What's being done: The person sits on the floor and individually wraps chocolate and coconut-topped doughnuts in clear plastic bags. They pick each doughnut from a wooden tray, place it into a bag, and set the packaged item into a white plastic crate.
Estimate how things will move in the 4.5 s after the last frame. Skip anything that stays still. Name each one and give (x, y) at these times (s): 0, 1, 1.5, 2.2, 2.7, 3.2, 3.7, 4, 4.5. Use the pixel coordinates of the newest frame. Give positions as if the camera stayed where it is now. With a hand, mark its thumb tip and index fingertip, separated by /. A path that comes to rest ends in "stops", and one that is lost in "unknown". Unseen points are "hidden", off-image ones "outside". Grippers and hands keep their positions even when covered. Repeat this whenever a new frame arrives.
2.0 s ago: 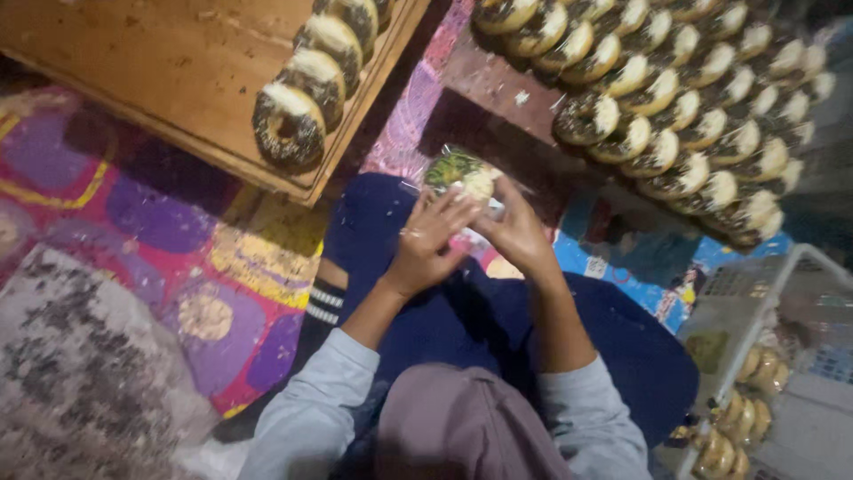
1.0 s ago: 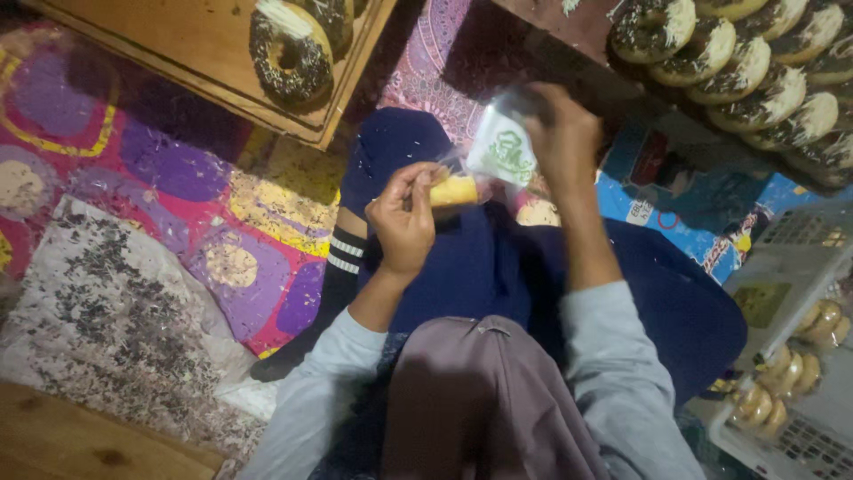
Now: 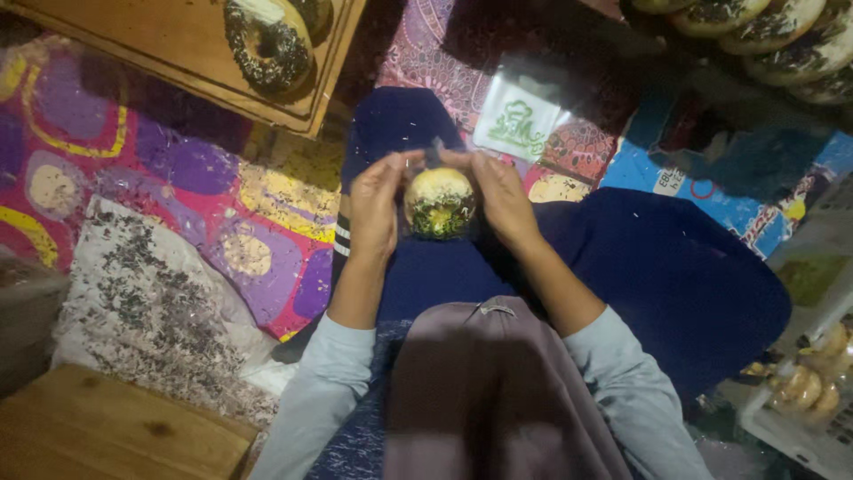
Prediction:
chocolate-topped doughnut: (440, 203) (397, 171) (616, 124) (624, 181) stops
chocolate-topped doughnut: outside outside outside outside outside outside (630, 18) (550, 48) (553, 53)
clear plastic bag with green logo: (440, 199) (399, 171) (614, 124) (624, 181) stops
clear plastic bag with green logo: (517, 117) (517, 117) (517, 117) (538, 89) (565, 37) (499, 8) (487, 11) (524, 14) (547, 49)
left hand: (395, 152)/(417, 151) (373, 197)/(372, 215) (547, 96)/(541, 71) (515, 44)/(522, 23) (567, 21)/outside outside (440, 2)/outside (461, 12)/outside (561, 143)/(519, 58)
right hand: (476, 156)/(448, 155) (487, 138)/(496, 134) (648, 116)/(624, 118) (572, 69)/(571, 50) (548, 90)/(554, 54) (612, 23)/outside (587, 67)/outside (521, 94)/(580, 37) (542, 95)/(591, 36)

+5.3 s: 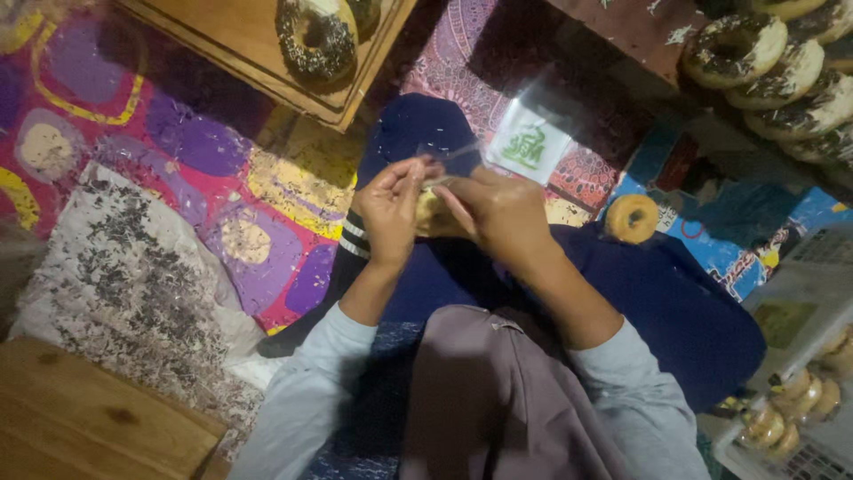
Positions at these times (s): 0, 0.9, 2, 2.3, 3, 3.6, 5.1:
chocolate-topped doughnut: (437, 209) (446, 197) (651, 195) stops
chocolate-topped doughnut: (734, 49) (734, 49) (734, 49) (734, 49) (744, 16) (621, 76) (431, 150)
clear plastic bag with green logo: (440, 193) (445, 193) (651, 195) stops
clear plastic bag with green logo: (529, 140) (529, 140) (530, 119) (539, 100) (586, 24) (605, 52) (435, 144)
left hand: (419, 166)/(428, 159) (395, 142)/(425, 145) (525, 93)/(532, 91) (518, 58)/(516, 9) outside (526, 5)/outside (390, 124)/(400, 126)
right hand: (439, 191)/(442, 181) (484, 154)/(460, 151) (595, 102)/(621, 94) (566, 73)/(563, 60) (694, 61)/(753, 10) (590, 114)/(670, 59) outside

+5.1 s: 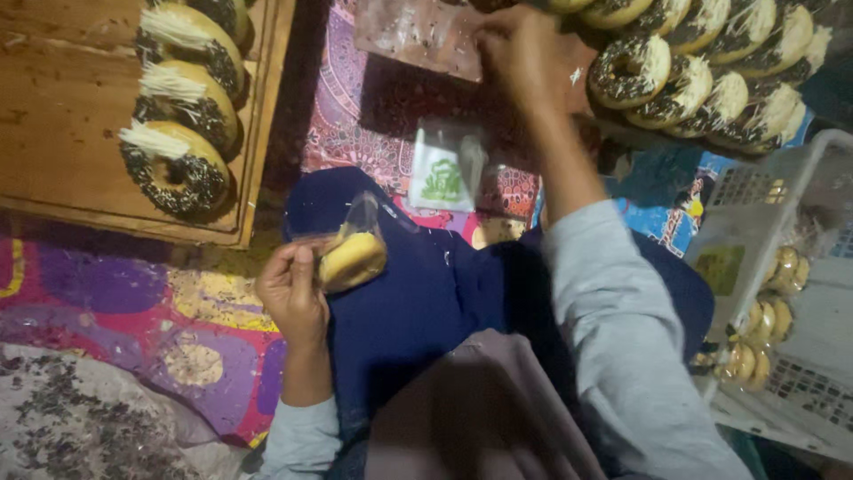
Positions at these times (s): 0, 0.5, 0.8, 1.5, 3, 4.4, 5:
chocolate-topped doughnut: (352, 260) (358, 266) (356, 265) (376, 274) (402, 273) (527, 190) (532, 201)
clear plastic bag with green logo: (356, 248) (362, 257) (359, 258) (368, 274) (397, 276) (528, 190) (532, 201)
clear plastic bag with green logo: (444, 171) (444, 171) (444, 171) (444, 171) (444, 171) (450, 162) (452, 142)
left hand: (303, 248)/(315, 245) (316, 254)/(327, 255) (316, 251)/(329, 250) (358, 258)/(369, 245) (374, 287)/(376, 264) (436, 131)/(439, 126) (429, 107)/(425, 79)
right hand: (482, 42)/(487, 32) (569, 71)/(567, 68) (574, 97)/(576, 94) (405, 269)/(382, 256) (419, 294)/(424, 233) (531, 162)/(548, 141) (487, 132)/(493, 103)

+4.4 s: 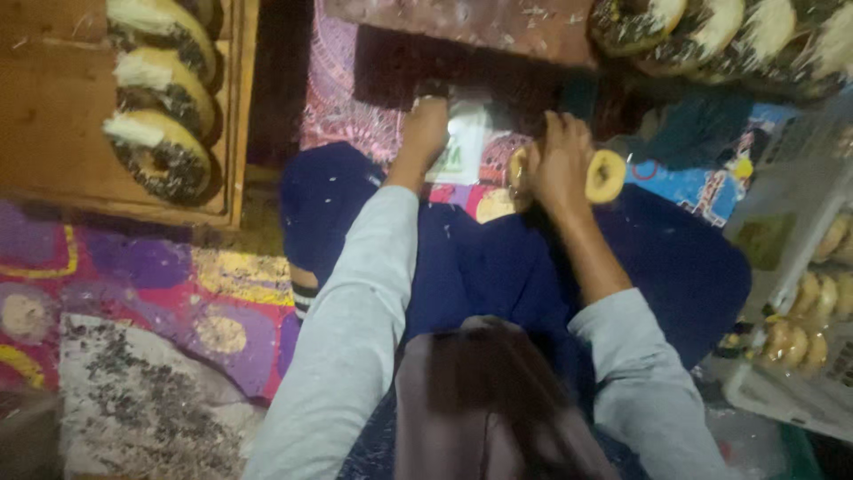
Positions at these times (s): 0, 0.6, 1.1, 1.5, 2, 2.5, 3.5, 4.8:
chocolate-topped doughnut: (636, 19) (636, 19) (636, 19) (621, 38) (480, 123) (453, 125) (359, 285) (523, 172)
clear plastic bag with green logo: (457, 144) (434, 130) (459, 109) (455, 74) (463, 107) (457, 122) (362, 266) (524, 171)
clear plastic bag with green logo: hidden hidden hidden hidden hidden hidden (417, 211) (454, 151)
left hand: (438, 112)/(442, 106) (404, 94)/(396, 63) (458, 76)/(445, 62) (406, 57)/(436, 46) (391, 95)/(448, 56) (489, 235)/(483, 216) (313, 278)/(314, 263) (442, 127)/(444, 106)
right hand: (535, 141)/(555, 115) (456, 119)/(457, 87) (489, 152)/(493, 133) (607, 79)/(654, 4) (477, 163)/(510, 99) (458, 172)/(485, 110) (414, 202)/(404, 187) (524, 155)/(526, 149)

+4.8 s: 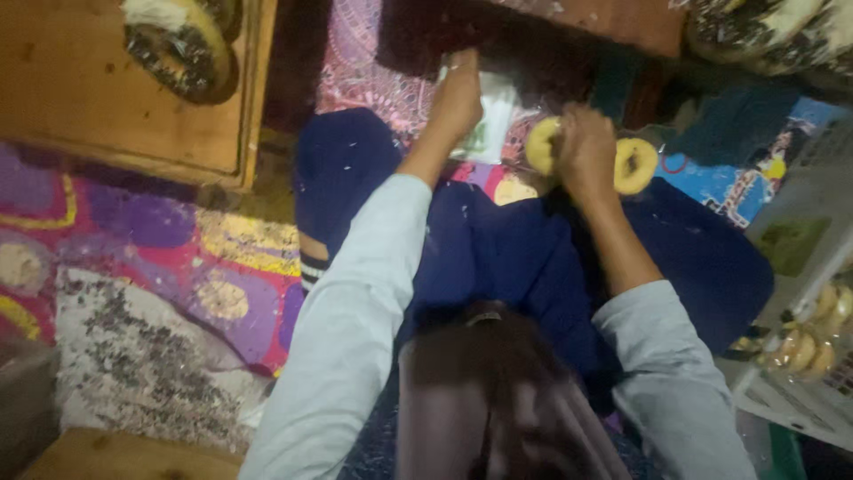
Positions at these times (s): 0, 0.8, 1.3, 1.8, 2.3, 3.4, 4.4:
chocolate-topped doughnut: hidden hidden outside outside outside (366, 272) (359, 215)
clear plastic bag with green logo: (482, 117) (442, 64) outside outside outside (346, 277) (355, 220)
left hand: (470, 92)/(475, 69) (425, 47)/(420, 16) outside outside (383, 28)/outside (347, 224)/(347, 206) (320, 220)/(335, 224)
right hand: (555, 126)/(558, 120) (449, 63)/(444, 34) outside outside (385, 45)/outside (352, 254)/(326, 238) (416, 175)/(428, 188)

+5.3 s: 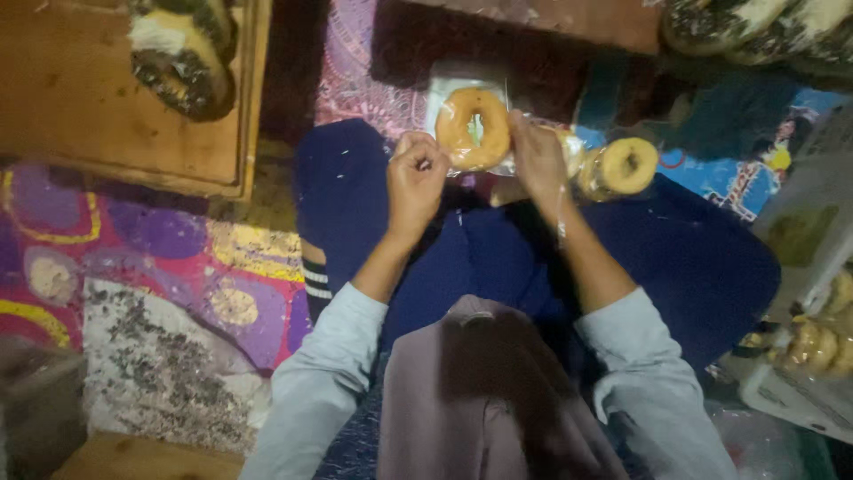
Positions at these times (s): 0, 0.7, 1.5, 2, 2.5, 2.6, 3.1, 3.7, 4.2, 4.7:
chocolate-topped doughnut: (473, 128) (566, 108) (576, 110) stops
chocolate-topped doughnut: hidden hidden hidden hidden outside outside (396, 4) (376, 150) (347, 236) (372, 233)
clear plastic bag with green logo: (473, 128) (566, 108) (576, 110) stops
clear plastic bag with green logo: hidden (470, 115) (456, 57) (473, 16) outside outside outside (398, 142) (373, 215) (387, 216)
left hand: (444, 151)/(436, 166) (457, 97)/(457, 78) (446, 69)/(446, 53) (488, 84)/(488, 69) outside outside (348, 13)/outside (403, 175)/(393, 156) (337, 203)/(359, 195) (362, 195)/(365, 186)
right hand: (512, 120)/(504, 138) (593, 90)/(599, 111) (474, 101)/(459, 66) (480, 73)/(489, 9) outside outside (402, 49)/outside (421, 168)/(420, 124) (356, 215)/(367, 199) (373, 179)/(344, 147)

